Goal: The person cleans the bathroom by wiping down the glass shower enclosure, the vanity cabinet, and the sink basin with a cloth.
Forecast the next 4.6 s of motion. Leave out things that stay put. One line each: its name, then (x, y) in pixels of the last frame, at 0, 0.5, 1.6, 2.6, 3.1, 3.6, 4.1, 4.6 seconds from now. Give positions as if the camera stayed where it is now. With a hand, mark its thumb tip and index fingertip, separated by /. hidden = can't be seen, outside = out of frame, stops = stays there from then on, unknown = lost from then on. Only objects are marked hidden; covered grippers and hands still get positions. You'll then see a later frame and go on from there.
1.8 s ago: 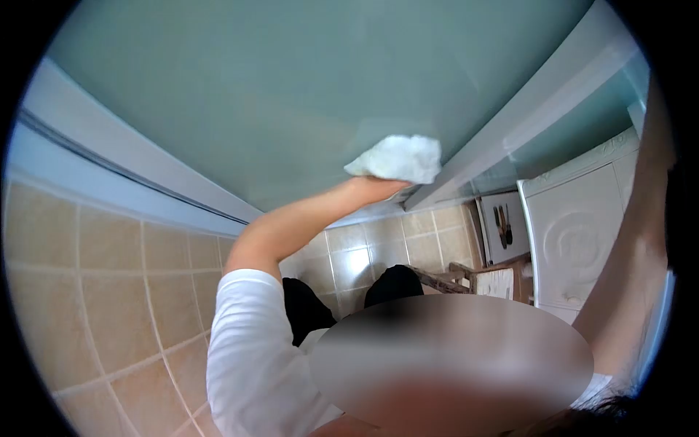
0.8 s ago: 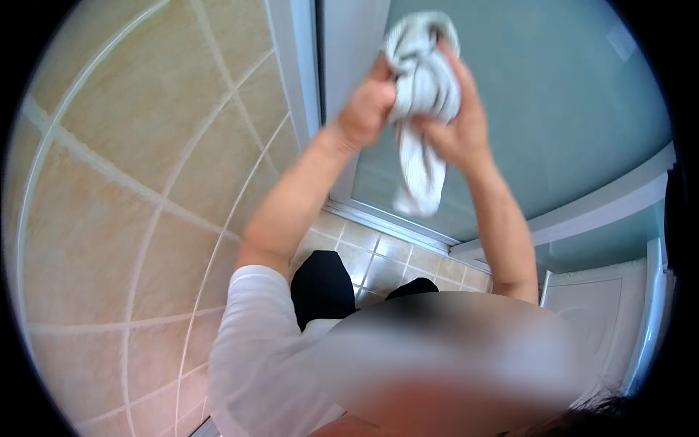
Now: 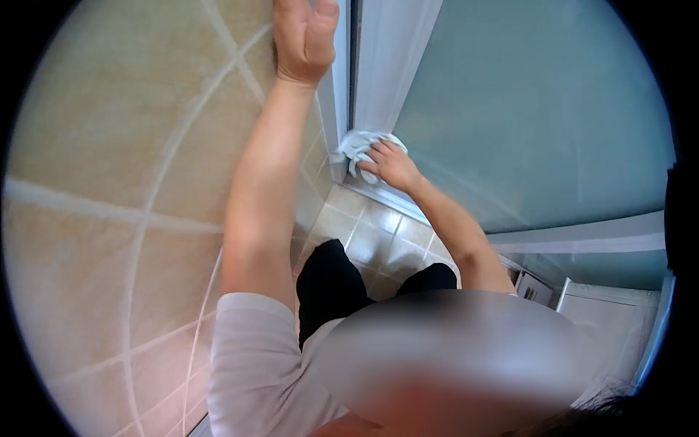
white cloth: (365, 150) hidden (412, 81) (440, 148) (440, 212) (502, 153) (459, 187) (500, 215)

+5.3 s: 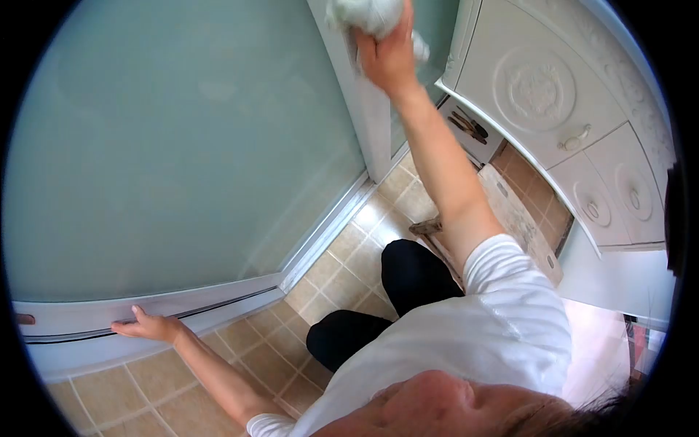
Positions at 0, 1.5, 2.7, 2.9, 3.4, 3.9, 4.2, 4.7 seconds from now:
white cloth: (371, 17) (384, 140) (425, 32) (429, 57) (438, 7) outside (594, 80) outside
frosted glass sliding door: (180, 153) (234, 39) outside outside stops
left hand: (131, 304)/(112, 323) (244, 147)/(190, 134) outside outside outside stops
right hand: (359, 35)/(383, 1) (372, 154)/(384, 137) (398, 35)/(410, 23) (411, 56)/(418, 50) (424, 10)/(432, 2) outside (610, 98)/(606, 82) outside

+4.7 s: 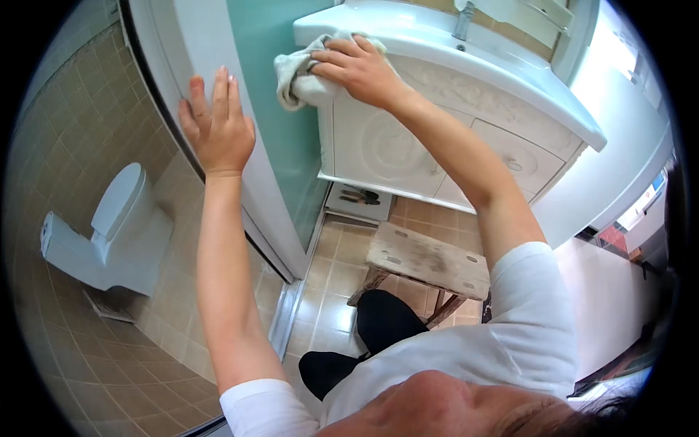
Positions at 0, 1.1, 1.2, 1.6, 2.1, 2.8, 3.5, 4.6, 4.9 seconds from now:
white cloth: (306, 76) (384, 182) (414, 190) (421, 169) (397, 180) (384, 75) (449, 93) (520, 142) (509, 151)
left hand: (229, 111)/(232, 79) (229, 111)/(230, 79) (229, 112)/(230, 79) (229, 111)/(231, 80) (229, 109)/(229, 79) (225, 110)/(233, 76) (446, 65)/(451, 34) (441, 63)/(444, 39) (441, 62)/(445, 39)
right hand: (342, 73)/(325, 67) (391, 198)/(385, 196) (421, 205)/(415, 203) (437, 174)/(423, 169) (408, 188)/(402, 188) (414, 95)/(394, 85) (463, 113)/(456, 99) (502, 151)/(521, 142) (505, 167)/(509, 153)

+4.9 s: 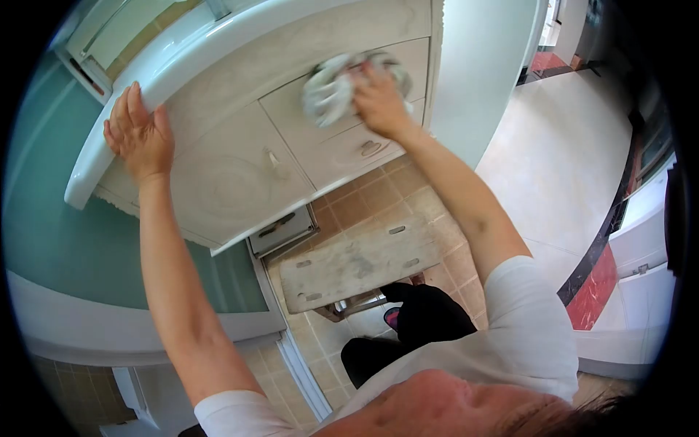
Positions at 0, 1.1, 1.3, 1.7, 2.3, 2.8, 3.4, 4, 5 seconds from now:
white cloth: (344, 85) (336, 96) (333, 98) (346, 96) (348, 105) (345, 105) (383, 68) (115, 235) (154, 304)
worn wooden stool: (360, 264) (360, 264) (360, 264) (349, 289) (316, 383) (330, 423) stops
white embossed cabinet door: (229, 184) (229, 184) (229, 184) (229, 184) (229, 184) (229, 184) (227, 209) (214, 271) (199, 285)
left hand: (160, 101)/(137, 82) (177, 131)/(155, 105) (357, 221)/(347, 215) (350, 238)/(342, 258) (269, 376)/(274, 384) (266, 304)/(258, 302) (273, 212)/(290, 212) (234, 312)/(248, 305) (217, 330)/(213, 314)
right hand: (355, 107)/(346, 88) (352, 103)/(350, 94) (353, 103)/(348, 95) (363, 101)/(354, 93) (358, 107)/(348, 93) (363, 111)/(352, 96) (387, 94)/(374, 67) (127, 227)/(115, 222) (188, 307)/(153, 298)

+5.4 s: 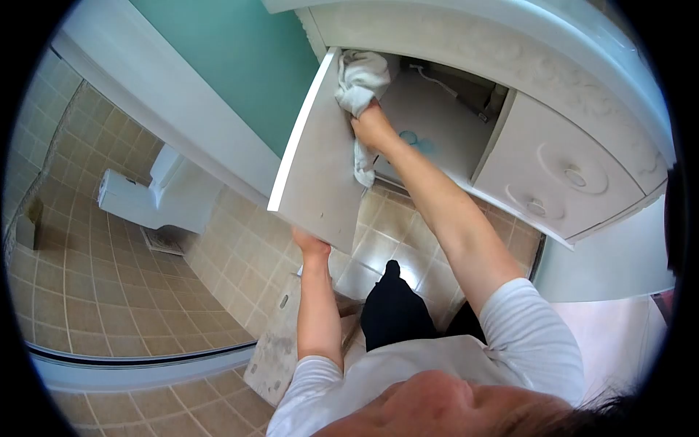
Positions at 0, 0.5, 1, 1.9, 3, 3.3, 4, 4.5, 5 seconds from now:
white cloth: (360, 87) (332, 106) (368, 146) (375, 253) (401, 270) (375, 277) (437, 96) (365, 90) (439, 134)
white embossed cabinet door: (322, 158) (326, 166) (325, 151) (331, 164) (355, 175) (355, 175) (415, 108) (421, 110) (421, 110)
left hand: (298, 208)/(305, 194) (297, 212)/(301, 197) (280, 211)/(294, 192) (305, 212)/(314, 202) (387, 272)/(369, 257) (359, 279)/(347, 256) (462, 131)/(463, 107) (403, 98)/(377, 80) (451, 165)/(455, 145)
right hand: (349, 124)/(349, 97) (309, 162)/(322, 118) (344, 166)/(348, 152) (392, 231)/(372, 231) (410, 273)/(401, 257) (411, 290)/(391, 269) (468, 111)/(466, 72) (463, 113)/(458, 80) (462, 110)/(460, 78)

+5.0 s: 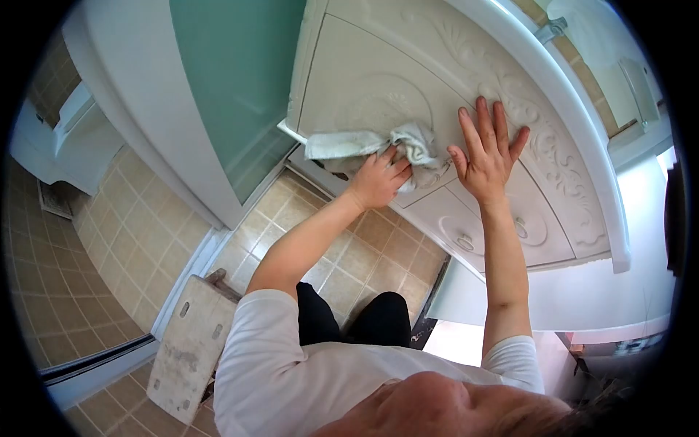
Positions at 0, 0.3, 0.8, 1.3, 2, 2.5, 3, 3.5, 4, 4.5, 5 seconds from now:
white cloth: (393, 150) (355, 167) (359, 114) (356, 89) (366, 44) (292, 118) (394, 212) (299, 147) (271, 169) (335, 179) (427, 301)
left hand: (395, 184)/(408, 166) (360, 191)/(368, 177) (360, 117)/(347, 93) (380, 125)/(385, 101) (385, 86)/(383, 56) (324, 124)/(312, 109) (387, 211)/(374, 191) (309, 142)/(294, 130) (273, 158)/(264, 149) (345, 179)/(332, 156) (438, 280)/(449, 268)

